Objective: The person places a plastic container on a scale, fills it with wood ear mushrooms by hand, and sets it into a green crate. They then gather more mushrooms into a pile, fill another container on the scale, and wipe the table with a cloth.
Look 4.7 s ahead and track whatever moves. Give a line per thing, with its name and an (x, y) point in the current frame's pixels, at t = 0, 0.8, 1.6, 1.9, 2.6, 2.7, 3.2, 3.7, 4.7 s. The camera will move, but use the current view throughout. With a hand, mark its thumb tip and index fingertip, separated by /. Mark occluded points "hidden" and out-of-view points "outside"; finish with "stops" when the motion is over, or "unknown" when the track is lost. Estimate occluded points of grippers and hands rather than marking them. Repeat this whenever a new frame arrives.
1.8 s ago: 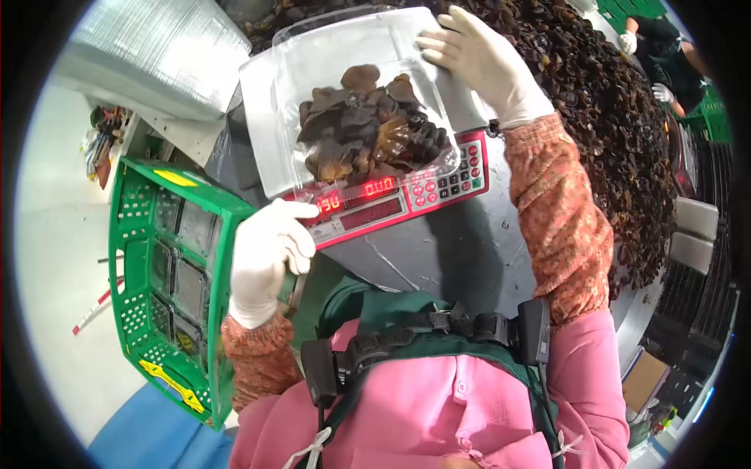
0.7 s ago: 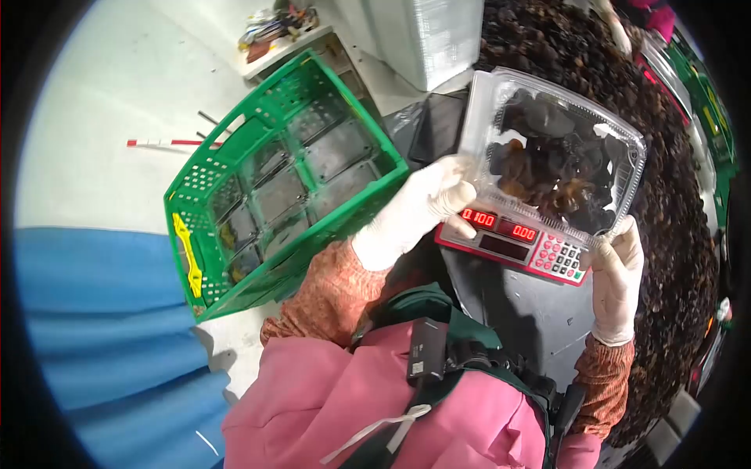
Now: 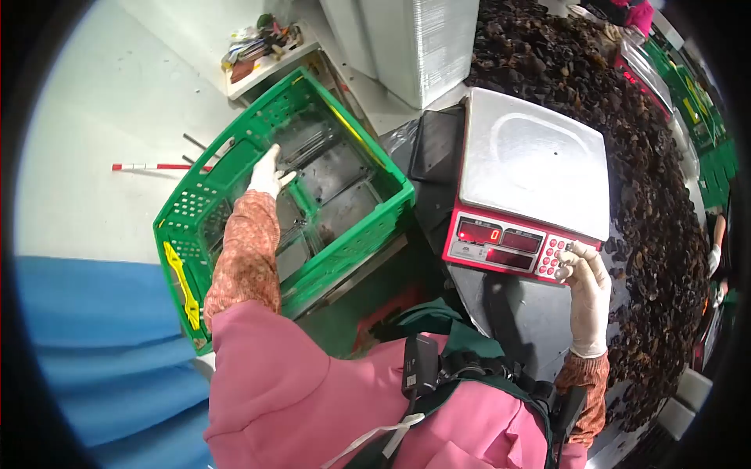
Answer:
clear plastic clamshell container: hidden hidden (551, 146) (567, 181) stops
small handful of wood ear mushrooms: hidden hidden hidden hidden hidden hidden (621, 266) (568, 329) (565, 191)
left hand: (274, 143)/(276, 148) outside (569, 188)/(571, 185) (573, 250)/(596, 240) (570, 313)/(567, 329) (570, 314)/(566, 330) (576, 313)/(574, 327) (578, 305)/(581, 319) (616, 307)/(632, 301)
right hand: (581, 257)/(573, 246) (620, 338)/(617, 324) (613, 337)/(619, 329) (609, 323)/(615, 317) (618, 249)/(630, 243) (602, 241)/(618, 231) (623, 266)/(620, 261) (607, 322)/(612, 314) (512, 447)/(523, 443)

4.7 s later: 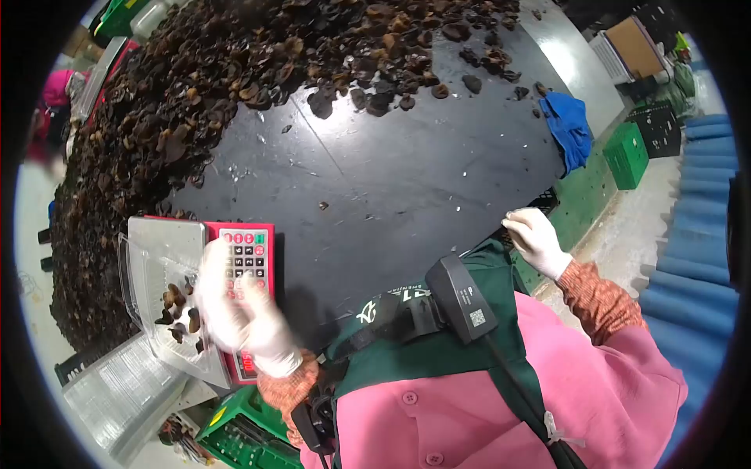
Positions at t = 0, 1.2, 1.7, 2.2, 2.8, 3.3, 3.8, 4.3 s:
left hand: (240, 272)/(222, 245) (326, 219)/(286, 194) (339, 231)/(303, 201) (336, 249)/(299, 223) (344, 225)/(336, 208) (343, 250)/(340, 240) (339, 218)/(337, 220) (334, 218)/(326, 197)
right hand: (512, 234)/(506, 226) (388, 218)/(368, 204) (395, 140)/(390, 107) (432, 231)/(410, 219) (408, 187)/(396, 172) (366, 180)/(366, 170) (390, 178)/(383, 180) (440, 192)/(434, 208)

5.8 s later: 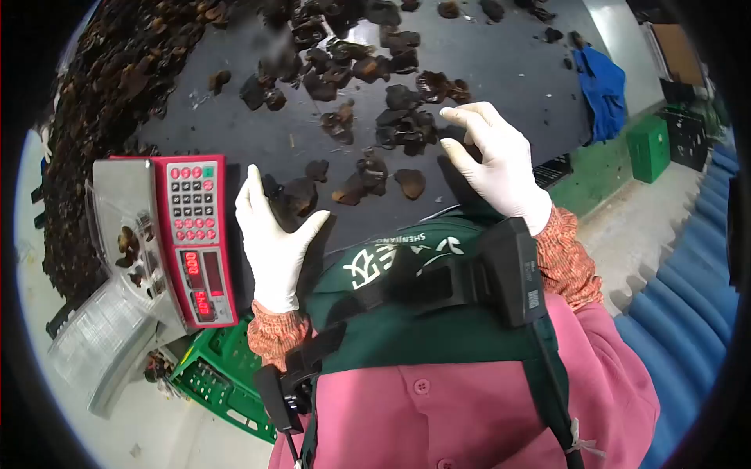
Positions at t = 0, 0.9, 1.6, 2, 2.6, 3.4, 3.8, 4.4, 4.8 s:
large handful of wood ear mushrooms: (334, 188) (334, 188) (326, 184) (333, 176) (338, 194) (324, 191) (132, 256) stops
left hand: (321, 214)/(256, 165) (342, 219)/(270, 166) (355, 214)/(295, 153) (353, 211)/(289, 155) (342, 223)/(326, 167) (330, 212)/(306, 160) (152, 259)/(98, 245) (127, 293)/(99, 287) (195, 234)/(187, 219)
right hand: (449, 144)/(450, 114) (436, 90)/(444, 78) (368, 222)/(343, 206) (346, 140)/(348, 101) (387, 194)/(358, 182) (347, 202)/(326, 165) (147, 252)/(101, 236) (101, 195)/(95, 179) (396, 28)/(386, 24)

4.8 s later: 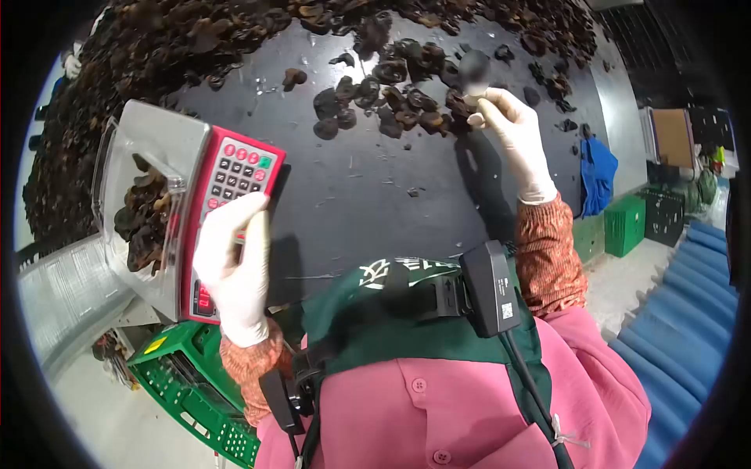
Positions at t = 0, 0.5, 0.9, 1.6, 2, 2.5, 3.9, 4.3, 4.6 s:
left hand: (256, 218)/(255, 200) (351, 191)/(352, 174) (335, 193)/(335, 176) (348, 122)/(338, 111) (475, 207)/(481, 179) (332, 107)/(335, 73) (367, 159)/(399, 163) (356, 150)/(395, 151) (366, 155)/(397, 161)
right hand: (479, 102)/(467, 93) (391, 208)/(396, 162) (346, 205)/(337, 162) (532, 238)/(527, 226) (508, 183)/(489, 186) (518, 203)/(516, 181) (407, 180)/(401, 162) (429, 124)/(433, 117) (400, 104)/(414, 101)

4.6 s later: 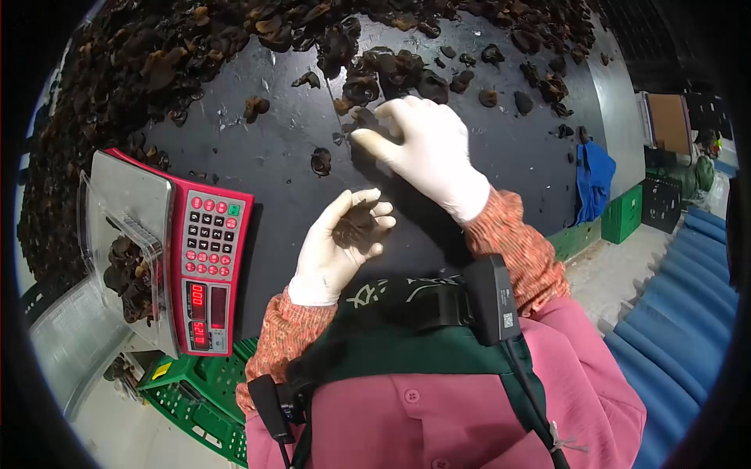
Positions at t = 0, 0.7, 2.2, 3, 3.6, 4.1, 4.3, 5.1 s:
handful of wood ear mushrooms: (357, 226) (367, 235) (347, 250) (361, 251) (354, 251) (332, 244) (335, 233) (123, 294)
left hand: (337, 192)/(372, 194) (343, 199)/(381, 202) (318, 213)/(356, 208) (360, 222)/(387, 216) (343, 233)/(367, 223) (318, 226)/(342, 214) (308, 222)/(333, 207) (86, 318)/(75, 291)
right hand: (370, 134)/(386, 128) (395, 164)/(397, 155) (345, 218)/(345, 206) (415, 185)/(413, 175) (430, 136)/(444, 112) (430, 200)/(424, 186) (417, 216)/(412, 204) (92, 269)/(89, 266)

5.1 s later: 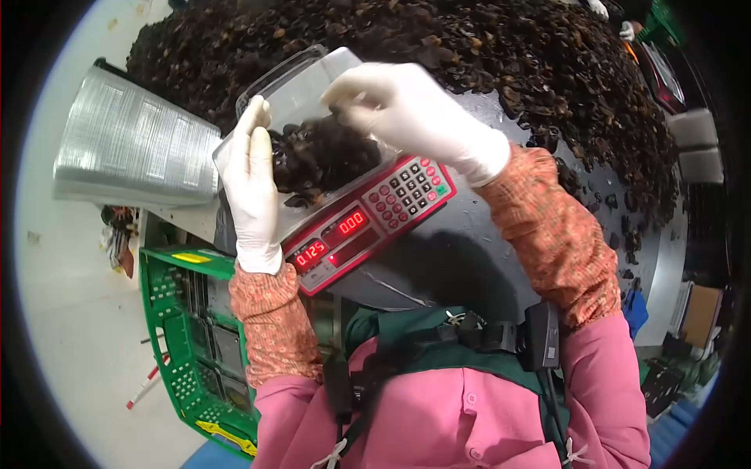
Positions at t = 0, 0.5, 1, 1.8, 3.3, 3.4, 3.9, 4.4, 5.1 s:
left hand: (260, 129)/(262, 102) (213, 190)/(215, 173) (234, 233)/(240, 227) (252, 223)/(264, 224) (230, 217)/(293, 228) (230, 211)/(293, 229) (229, 204)/(283, 231) (252, 208)/(288, 230) (271, 225)/(292, 233)
right hand: (353, 108)/(338, 103) (424, 79)/(410, 80) (561, 95)/(550, 88) (506, 133)/(506, 127) (379, 141)/(377, 133) (372, 145)/(372, 134) (373, 135)/(375, 133) (445, 175)/(439, 165) (373, 149)/(376, 151)

